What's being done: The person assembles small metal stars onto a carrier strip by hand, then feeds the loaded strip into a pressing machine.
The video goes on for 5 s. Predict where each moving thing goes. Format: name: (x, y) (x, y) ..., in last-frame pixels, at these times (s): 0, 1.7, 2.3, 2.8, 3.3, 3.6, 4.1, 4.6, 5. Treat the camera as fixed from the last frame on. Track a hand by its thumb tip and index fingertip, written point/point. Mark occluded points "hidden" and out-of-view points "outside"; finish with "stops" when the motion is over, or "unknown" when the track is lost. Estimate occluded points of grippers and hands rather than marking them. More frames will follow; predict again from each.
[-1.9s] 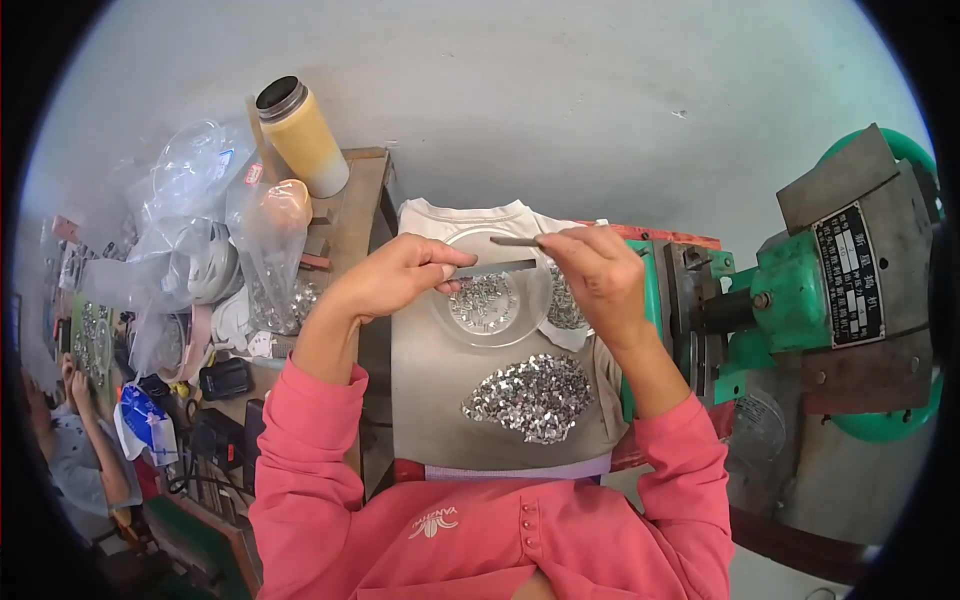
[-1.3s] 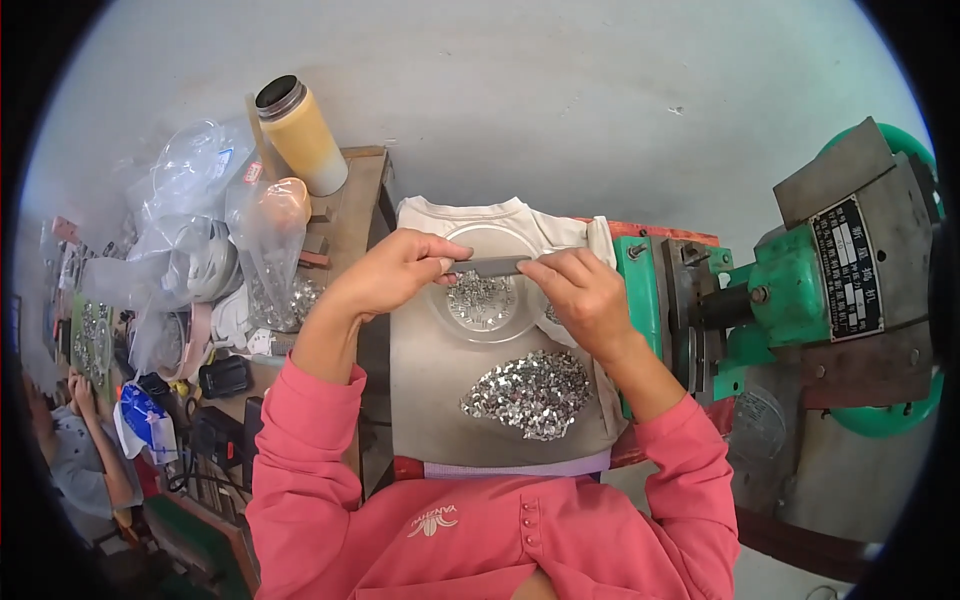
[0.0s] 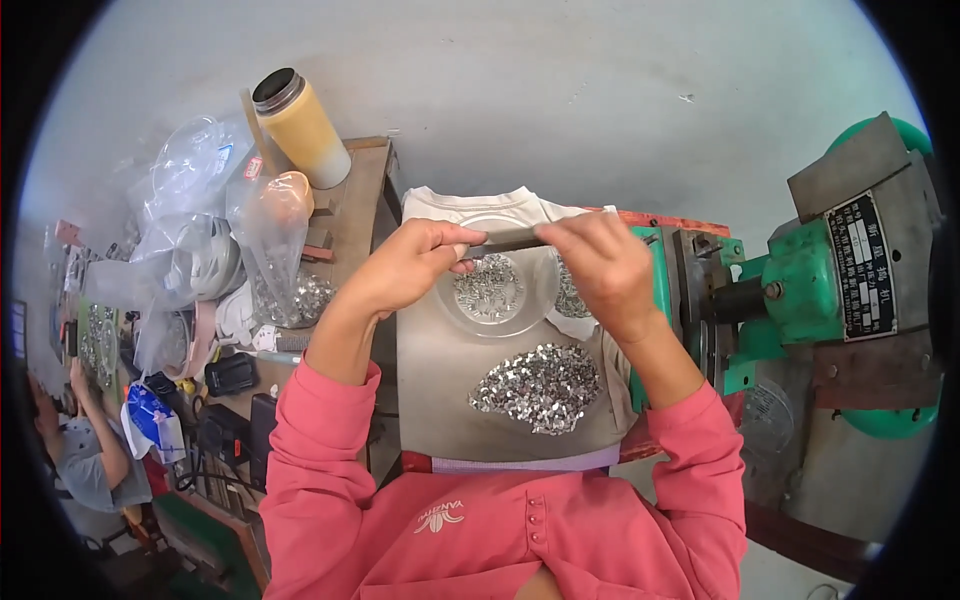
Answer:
slotted metal carrier strip: (489, 249) (510, 248) (476, 247) (451, 237) (446, 244) (450, 252) (460, 271) (466, 286) (464, 291)
flat dark metal bar: (513, 237) (554, 220) (526, 233) (514, 290) (524, 281) (540, 275) (502, 275) (500, 284) (534, 279)
left hand: (458, 251)/(481, 237) (477, 265)/(490, 237) (479, 257)/(481, 248) (460, 240)/(452, 240) (450, 246)/(448, 247) (453, 251)/(451, 249) (474, 289)/(466, 262) (482, 314)/(470, 280) (479, 321)/(469, 282)
right hand: (564, 250)/(546, 227) (559, 228)/(553, 212) (530, 246)/(527, 235) (534, 303)/(536, 290) (532, 297)/(535, 284) (541, 295)/(542, 281) (520, 290)/(522, 275) (516, 292)/(517, 278) (541, 297)/(543, 283)

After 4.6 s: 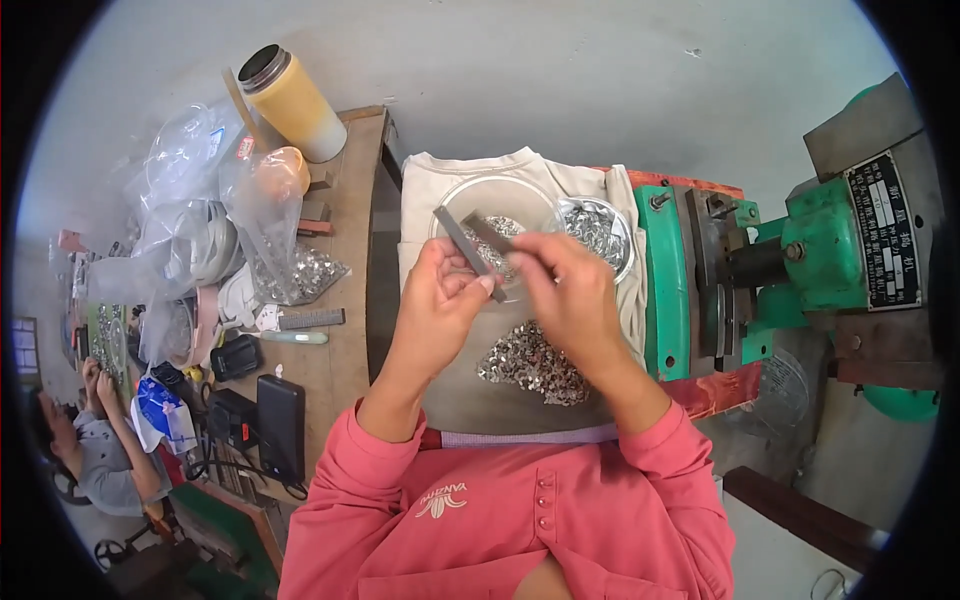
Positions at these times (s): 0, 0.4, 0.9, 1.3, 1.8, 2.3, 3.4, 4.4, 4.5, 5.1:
slotted metal carrier strip: (470, 252) (467, 257) (560, 398) (546, 423) (545, 425) (528, 428) stops
flat dark metal bar: (502, 246) (538, 240) (640, 412) (648, 413) (651, 400) (651, 387) (650, 398) stops
left hand: (487, 281)/(474, 245) (484, 288)/(472, 247) (515, 414)/(559, 392) (515, 437)/(541, 422) (508, 442)/(518, 422) (491, 410)/(494, 400) (511, 399)/(515, 388) (500, 399)/(501, 389) (500, 399)/(502, 389) (494, 412)/(493, 403)
right hand: (522, 256)/(523, 241) (549, 260)/(550, 245) (643, 421)/(640, 405) (641, 423)/(648, 404) (640, 412)/(647, 396) (626, 393)/(628, 386) (563, 408)/(567, 400) (539, 412)/(540, 402) (538, 406)/(538, 396) (524, 399)/(524, 391)

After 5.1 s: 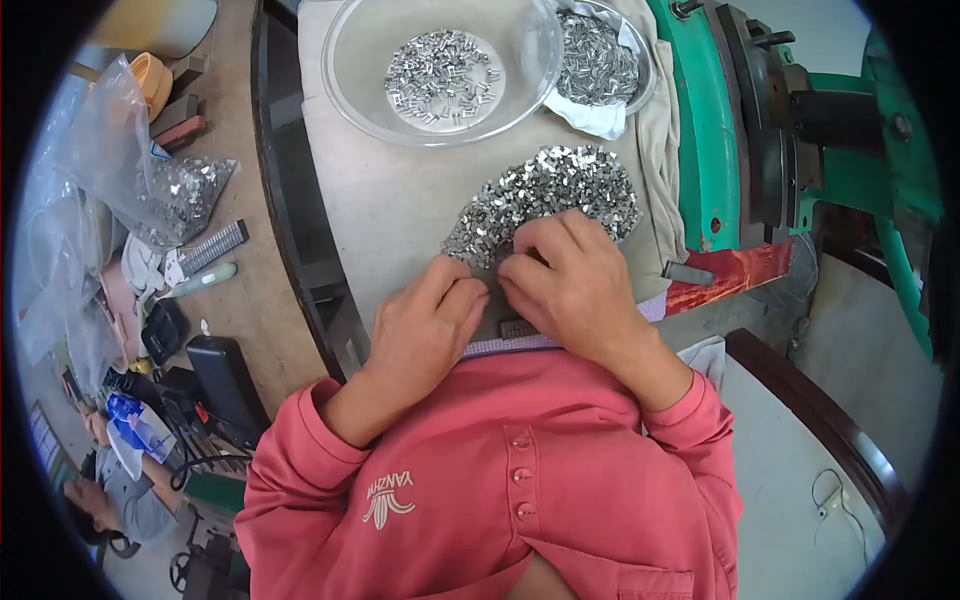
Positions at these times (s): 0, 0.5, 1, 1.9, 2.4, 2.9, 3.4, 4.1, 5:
left hand: (478, 306)/(475, 294) (504, 347)/(501, 331) (493, 341)/(489, 318) (493, 342)/(487, 317) (488, 356)/(487, 331) (486, 355)/(490, 329) (487, 337)/(491, 310) (499, 336)/(499, 318) (444, 281)/(444, 269)
right hand: (516, 284)/(516, 275) (541, 330)/(536, 319) (522, 280)/(526, 273) (522, 277)/(520, 266) (539, 333)/(531, 323) (522, 288)/(519, 278) (529, 293)/(531, 282) (535, 316)/(533, 304) (542, 297)/(545, 288)

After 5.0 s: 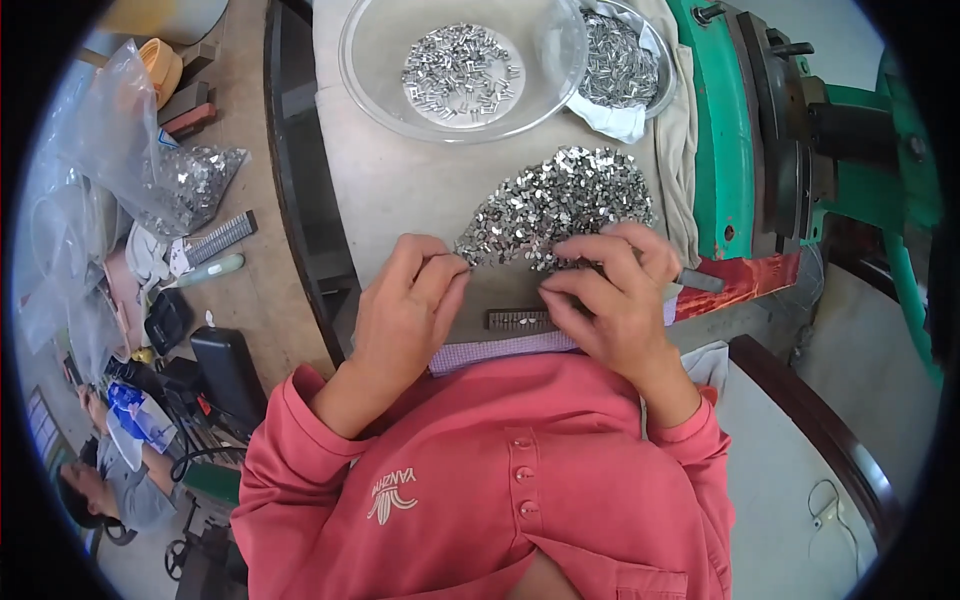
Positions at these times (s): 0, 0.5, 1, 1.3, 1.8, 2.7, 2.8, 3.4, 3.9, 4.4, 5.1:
left hand: (457, 279)/(457, 266) (452, 292)/(456, 271) (463, 289)/(462, 274) (453, 290)/(455, 277) (466, 289)/(465, 273) (473, 290)/(470, 281) (472, 293)/(467, 284) (510, 328)/(511, 317) (523, 333)/(520, 316) (512, 336)/(513, 317) (514, 334)/(514, 314)
right hand: (555, 298)/(558, 290) (548, 335)/(549, 328) (522, 299)/(512, 290) (505, 281)/(497, 267) (552, 288)/(551, 283) (580, 308)/(588, 301) (573, 319)/(579, 312) (572, 333)/(575, 322) (572, 330)/(576, 317) (573, 333)/(568, 319) (578, 312)/(586, 306)

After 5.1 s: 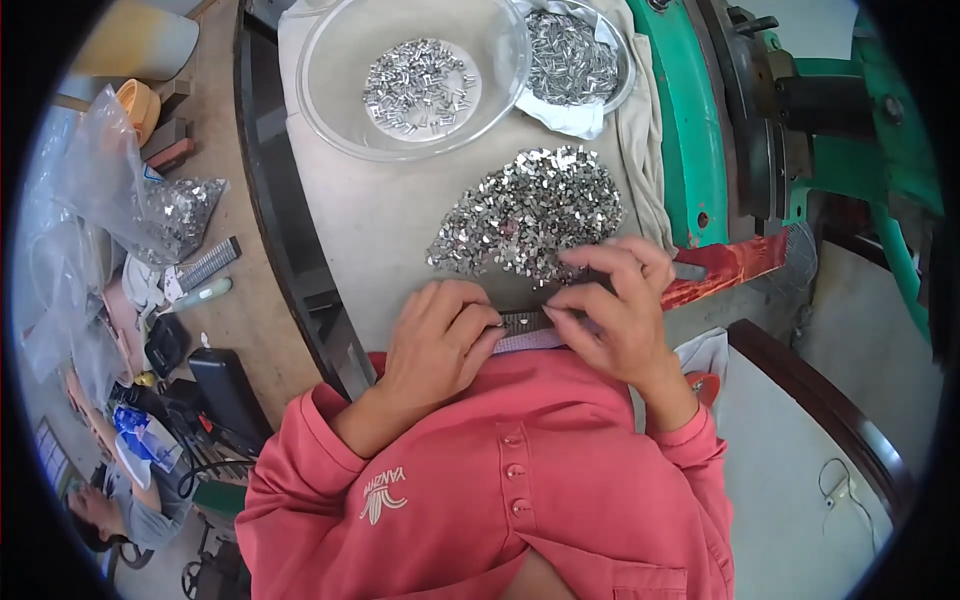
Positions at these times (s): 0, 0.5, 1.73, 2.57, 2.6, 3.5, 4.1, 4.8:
left hand: (494, 337)/(491, 317) (495, 336)/(493, 321) (466, 319)/(466, 306) (475, 325)/(472, 307) (468, 321)/(464, 304) (467, 296)/(463, 283) (461, 294)/(461, 283) (444, 298)/(439, 287)
right hand: (555, 311)/(561, 304) (543, 303)/(541, 292) (530, 300)/(528, 292) (531, 292)/(521, 285) (529, 291)/(519, 283) (548, 287)/(551, 280) (556, 333)/(555, 323) (532, 289)/(527, 280)

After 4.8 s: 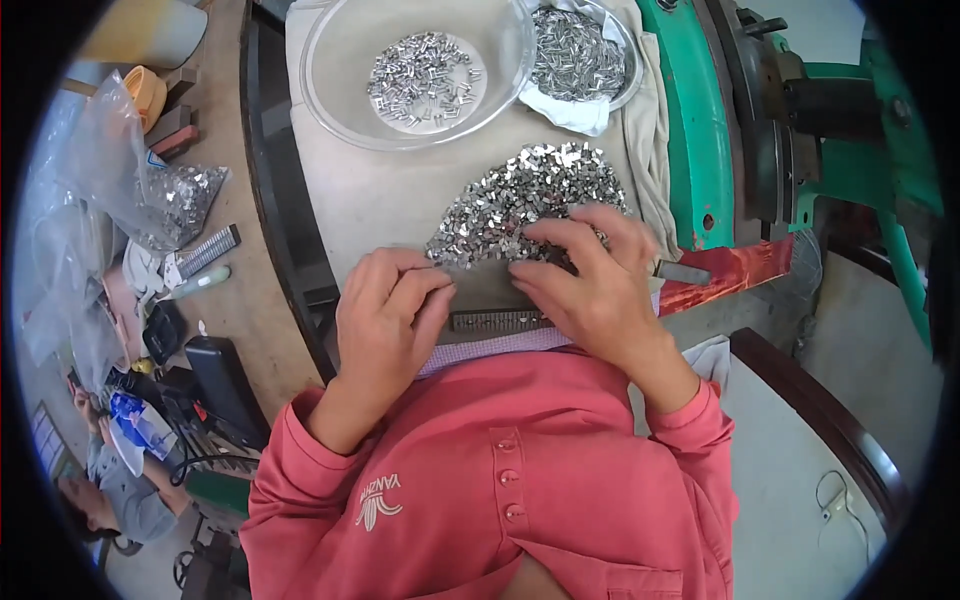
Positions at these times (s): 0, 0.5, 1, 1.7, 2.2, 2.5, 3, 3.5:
left hand: (441, 293)/(436, 282) (461, 315)/(459, 304) (530, 330)/(531, 318) (530, 332)/(531, 317) (527, 335)/(529, 318) (511, 334)/(510, 314) (513, 332)/(516, 316) (520, 334)/(529, 319)
right hand: (530, 287)/(525, 277) (515, 285)/(521, 277) (590, 293)/(590, 286) (578, 303)/(584, 294) (572, 303)/(576, 293) (537, 292)/(535, 286) (559, 336)/(560, 328) (565, 330)/(564, 323)

